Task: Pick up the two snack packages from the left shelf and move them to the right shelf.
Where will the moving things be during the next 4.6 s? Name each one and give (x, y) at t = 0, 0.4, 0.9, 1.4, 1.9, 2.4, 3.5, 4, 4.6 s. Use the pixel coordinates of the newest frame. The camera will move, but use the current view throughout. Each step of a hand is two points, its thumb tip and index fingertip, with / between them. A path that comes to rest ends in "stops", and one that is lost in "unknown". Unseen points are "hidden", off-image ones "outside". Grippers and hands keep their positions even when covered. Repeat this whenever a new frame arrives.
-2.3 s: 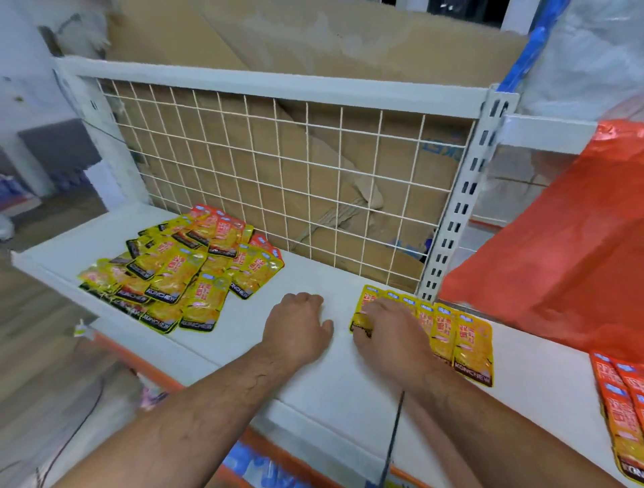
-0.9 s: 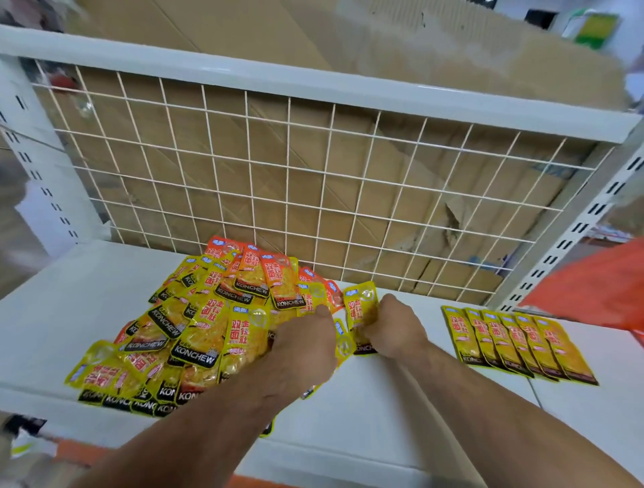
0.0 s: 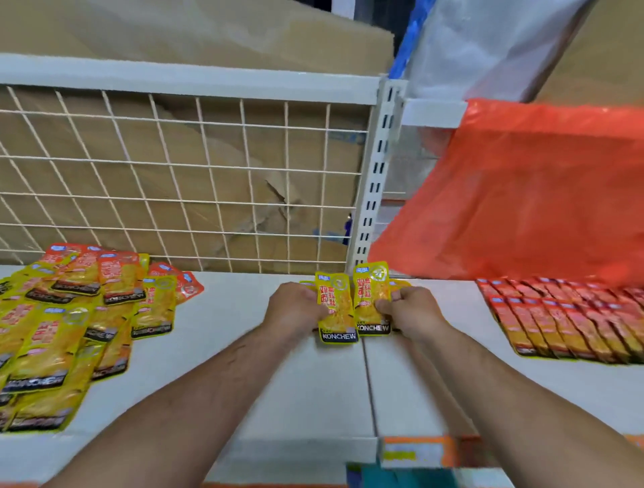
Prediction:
yellow KONCHEW snack packet: (336, 308) (417, 311) (424, 305) (423, 305) (415, 304) stops
yellow KONCHEW snack packet: (372, 299) (459, 306) (472, 303) (460, 304) (440, 304) stops
yellow KONCHEW snack packet: (46, 347) (46, 347) (46, 347) (46, 347) (46, 347) (46, 347) (46, 347) (43, 320) (64, 303)
yellow KONCHEW snack packet: (155, 305) (155, 305) (155, 305) (155, 305) (155, 305) (155, 305) (155, 305) (152, 298) (180, 304)
left hand: (333, 312)/(317, 315) (401, 310)/(395, 311) (407, 300)/(402, 300) (407, 297)/(399, 296) (384, 292)/(378, 292) (380, 298)/(372, 298) (205, 340)/(190, 322) (65, 342)/(58, 314) (50, 324)/(46, 294)
right hand: (375, 306)/(396, 306) (452, 311)/(482, 312) (465, 307)/(495, 308) (456, 308)/(482, 308) (447, 309)/(454, 315) (446, 306)/(453, 297) (234, 331)/(238, 318) (129, 318)/(151, 319) (167, 318)/(180, 312)

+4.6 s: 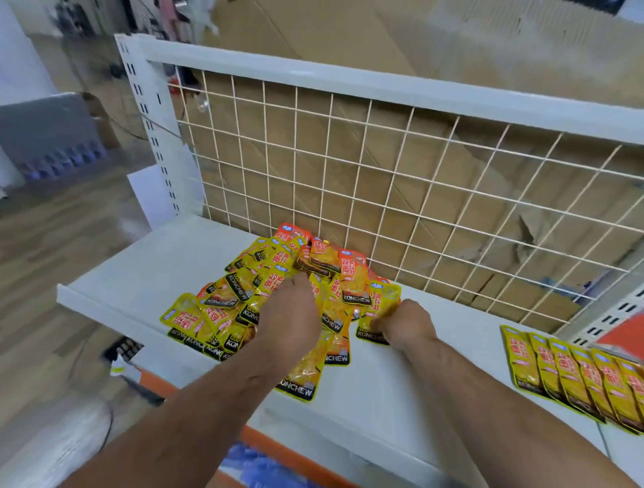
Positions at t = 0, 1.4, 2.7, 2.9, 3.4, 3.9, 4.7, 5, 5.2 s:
yellow KONCHEW snack packet: (314, 287) (551, 410) (521, 391) (521, 391) (523, 392) (520, 374) stops
yellow KONCHEW snack packet: (378, 310) (610, 415) (570, 406) (561, 402) (558, 405) (556, 390) stops
red and orange KONCHEW snack packet: hidden (309, 271) (309, 271) (309, 271) (309, 271) (309, 271) (309, 271) (309, 271) (307, 253)
left hand: (305, 304)/(303, 275) (528, 397)/(530, 388) (514, 382)/(503, 383) (515, 385)/(506, 382) (510, 372)/(501, 366) (513, 376)/(495, 365) (420, 354)/(403, 339) (350, 299)/(346, 291) (329, 277)/(318, 263)
right hand: (375, 323)/(387, 321) (629, 435)/outside (581, 415)/(636, 432) (571, 409)/(612, 422) (580, 414)/(596, 424) (588, 408)/(592, 409) (456, 364)/(450, 342) (394, 310)/(395, 309) (366, 283)/(372, 293)

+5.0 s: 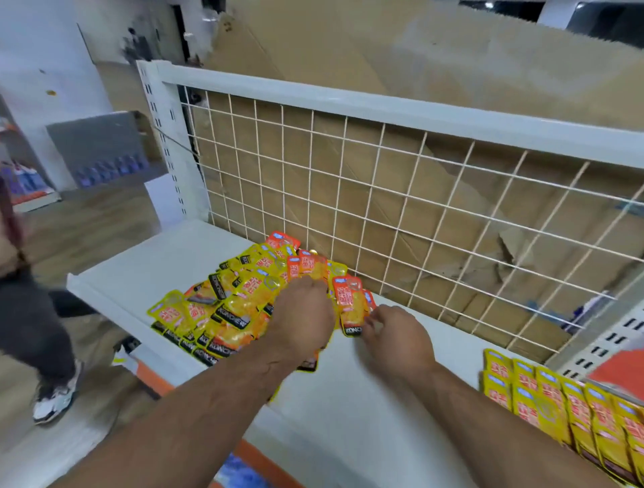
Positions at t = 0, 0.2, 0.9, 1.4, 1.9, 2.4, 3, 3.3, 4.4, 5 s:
red and orange KONCHEW snack packet: (294, 268) (293, 261) (317, 272) (338, 281) (442, 387) outside outside outside outside outside
red and orange KONCHEW snack packet: (314, 266) (314, 266) (318, 257) (361, 285) (486, 401) outside outside outside outside outside
left hand: (322, 307)/(319, 299) (305, 284)/(298, 270) (301, 287)/(297, 265) (340, 304)/(342, 300) (459, 419)/(455, 410) outside outside outside outside outside
right hand: (365, 322)/(369, 321) (341, 293)/(347, 304) (313, 284)/(328, 284) (363, 315)/(373, 305) (494, 414)/(529, 437) outside outside outside outside outside

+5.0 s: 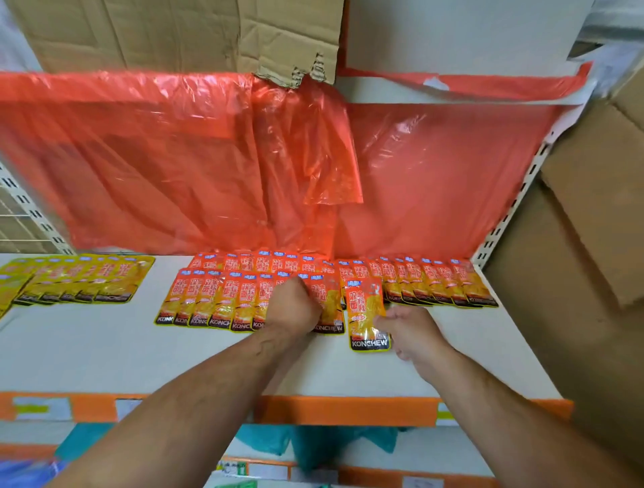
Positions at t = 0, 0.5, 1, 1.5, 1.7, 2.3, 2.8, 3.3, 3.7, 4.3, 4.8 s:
red and orange KONCHEW snack packet: (367, 314) (356, 309) (342, 304) stops
left hand: (309, 300)/(307, 300) (307, 291)/(302, 291) (298, 293)/(293, 286) (299, 299)/(294, 288) (294, 298)/(287, 290) (221, 340)/(211, 325) (48, 386)/(51, 358) outside outside outside outside
right hand: (374, 320)/(387, 326) (362, 313)/(371, 312) (353, 311)/(358, 318) (352, 306)/(365, 315) (346, 297)/(358, 307) (249, 331)/(254, 302) (91, 373)/(105, 336) outside outside outside outside

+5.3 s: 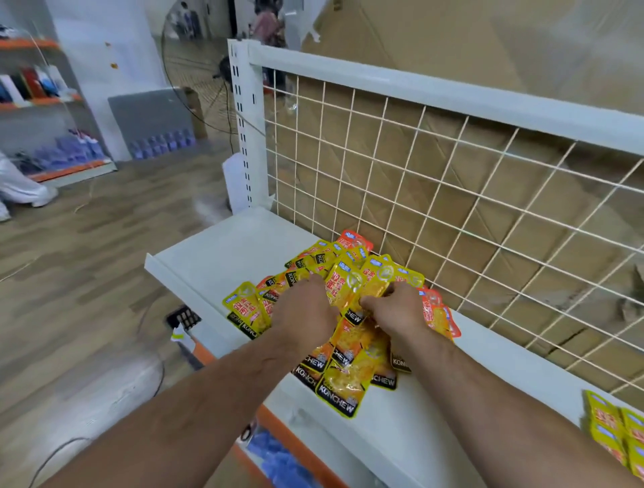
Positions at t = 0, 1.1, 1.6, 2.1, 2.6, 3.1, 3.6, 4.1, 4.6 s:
yellow KONCHEW snack packet: (340, 285) (557, 465) outside hidden hidden outside outside outside outside
yellow KONCHEW snack packet: (368, 289) (605, 479) outside hidden hidden outside outside outside outside
left hand: (335, 301)/(318, 287) (543, 472)/(547, 486) outside unknown
right hand: (359, 300)/(378, 299) outside outside unknown

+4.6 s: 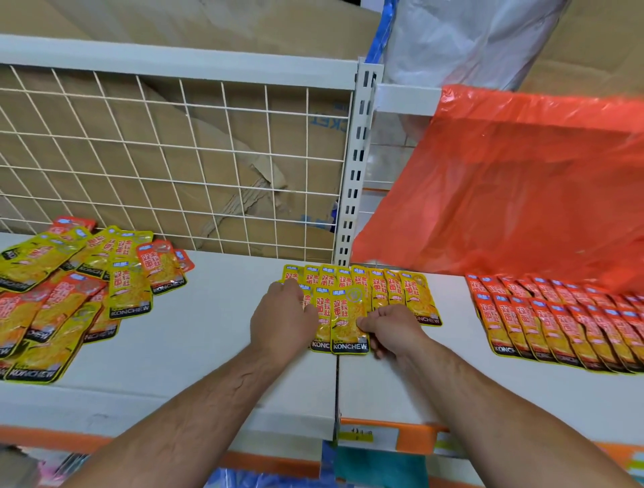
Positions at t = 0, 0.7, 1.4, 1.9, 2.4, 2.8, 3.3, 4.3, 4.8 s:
red and orange KONCHEW snack packet: (15, 319) (15, 319) (15, 319) (15, 319) (15, 319) (12, 306) (46, 299) (231, 356) (299, 422)
red and orange KONCHEW snack packet: (64, 306) (64, 306) (64, 306) (64, 306) (64, 306) (57, 297) (59, 299) (263, 353) (355, 450)
left hand: (307, 298)/(300, 296) (298, 309)/(292, 299) (282, 342)/(278, 316) (199, 399)/(183, 361) (58, 334)/(70, 319) (34, 317)/(16, 289) (29, 313)/(16, 274) (220, 359)/(209, 365) (277, 434)/(272, 438)
right hand: (359, 325)/(372, 331) (361, 327)/(360, 334) (326, 343)/(331, 346) (235, 396)/(240, 358) (128, 325)/(142, 310) (59, 304)/(79, 305) (69, 308)/(68, 304) (268, 364)/(284, 367) (371, 465)/outside

